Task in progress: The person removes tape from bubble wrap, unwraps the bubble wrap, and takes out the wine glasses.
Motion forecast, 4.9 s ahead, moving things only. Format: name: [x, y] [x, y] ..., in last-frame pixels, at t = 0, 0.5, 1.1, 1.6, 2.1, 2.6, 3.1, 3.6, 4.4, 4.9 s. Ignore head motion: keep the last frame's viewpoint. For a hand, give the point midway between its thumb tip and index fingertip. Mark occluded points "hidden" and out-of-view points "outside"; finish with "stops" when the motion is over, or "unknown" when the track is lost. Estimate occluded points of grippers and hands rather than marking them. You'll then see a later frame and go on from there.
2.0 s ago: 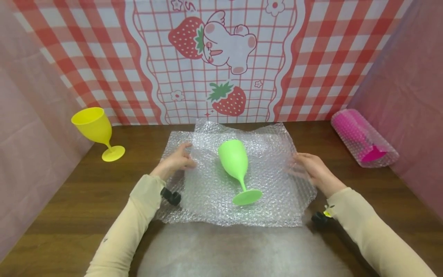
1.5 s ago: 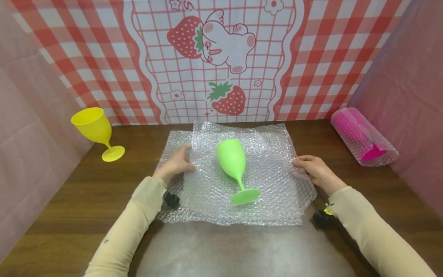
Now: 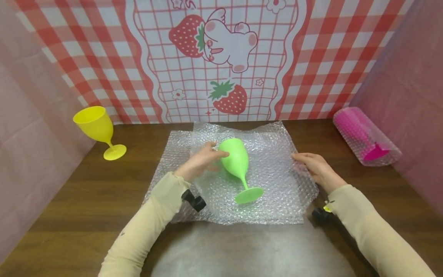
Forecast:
green plastic wine glass: [238, 165] [238, 165] [237, 166] [237, 165] [235, 160] [221, 148] [199, 137] [171, 127] [120, 129] [100, 135]
left hand: [226, 149] [228, 144] [232, 148] [235, 149] [235, 140] [223, 128] [202, 124] [173, 115] [121, 122] [102, 127]

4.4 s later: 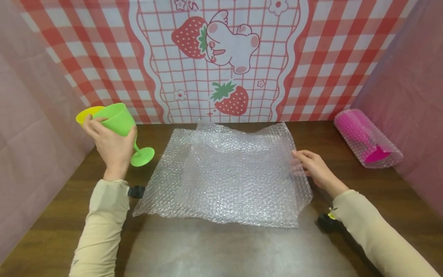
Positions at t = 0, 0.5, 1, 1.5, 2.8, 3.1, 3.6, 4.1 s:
green plastic wine glass: [123, 129] [103, 134] [90, 138] [88, 140] [85, 149] stops
left hand: [124, 122] [105, 126] [96, 131] [94, 134] [115, 118] [148, 123] [198, 127] [222, 125]
right hand: [296, 153] [296, 155] [296, 156] [295, 154] [310, 146] [322, 141] [340, 137] [364, 133]

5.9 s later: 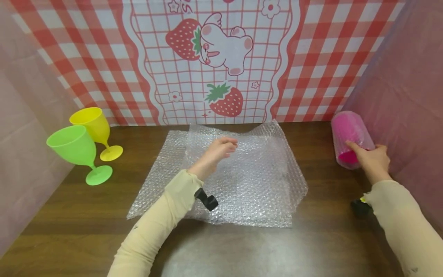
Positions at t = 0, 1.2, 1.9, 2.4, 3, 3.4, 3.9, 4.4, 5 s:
pink plastic wine glass: [350, 137] [296, 119] [257, 128] [244, 138] [237, 153] [234, 160] [233, 158] [238, 162] [239, 168]
clear bubble wrap sheet: [352, 140] [299, 123] [262, 132] [248, 143] [239, 158] [234, 167] [235, 167] [240, 171] [241, 176]
left hand: [240, 144] [238, 137] [239, 122] [230, 119] [230, 127] [234, 136] [230, 133] [236, 135] [234, 135]
right hand: [366, 144] [313, 131] [285, 139] [266, 155] [253, 174] [254, 184] [246, 176] [251, 151] [250, 149]

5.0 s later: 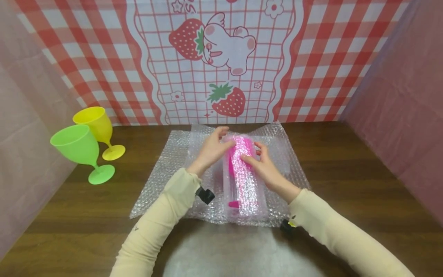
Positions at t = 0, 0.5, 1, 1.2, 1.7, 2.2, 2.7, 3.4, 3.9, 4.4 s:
left hand: [236, 135] [237, 138] [236, 140] [237, 140] [237, 139] [235, 138] [229, 135] [232, 138] [228, 137] [224, 138]

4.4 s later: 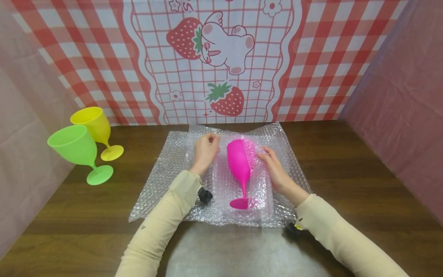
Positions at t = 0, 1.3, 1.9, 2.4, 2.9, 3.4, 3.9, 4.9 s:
pink plastic wine glass: [242, 168] [254, 161] [258, 160] [259, 159] [254, 160] [248, 165] stops
clear bubble wrap sheet: [243, 175] [246, 172] [248, 170] [248, 170] [248, 169] [247, 170] [253, 172] [258, 172]
left hand: [223, 137] [214, 137] [211, 140] [214, 139] [213, 141] [213, 142] [214, 144] [217, 150]
right hand: [263, 151] [278, 147] [282, 146] [285, 147] [286, 147] [282, 149] [286, 144] [300, 148]

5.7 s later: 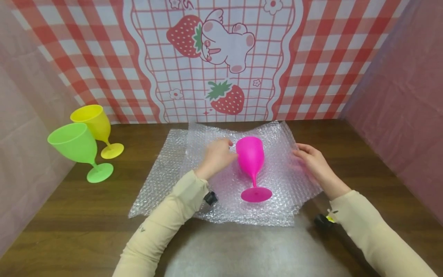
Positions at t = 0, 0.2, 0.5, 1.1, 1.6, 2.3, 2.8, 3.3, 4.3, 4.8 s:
pink plastic wine glass: [251, 165] [252, 165] [252, 165] [249, 165] [243, 158] [229, 145] [210, 136] [190, 134] [147, 139] [132, 143]
left hand: [239, 149] [245, 147] [249, 148] [248, 148] [242, 143] [224, 131] [204, 125] [183, 127] [145, 136] [127, 141]
right hand: [296, 147] [296, 147] [296, 147] [297, 149] [296, 151] [300, 149] [306, 151] [300, 155] [295, 160] [296, 164]

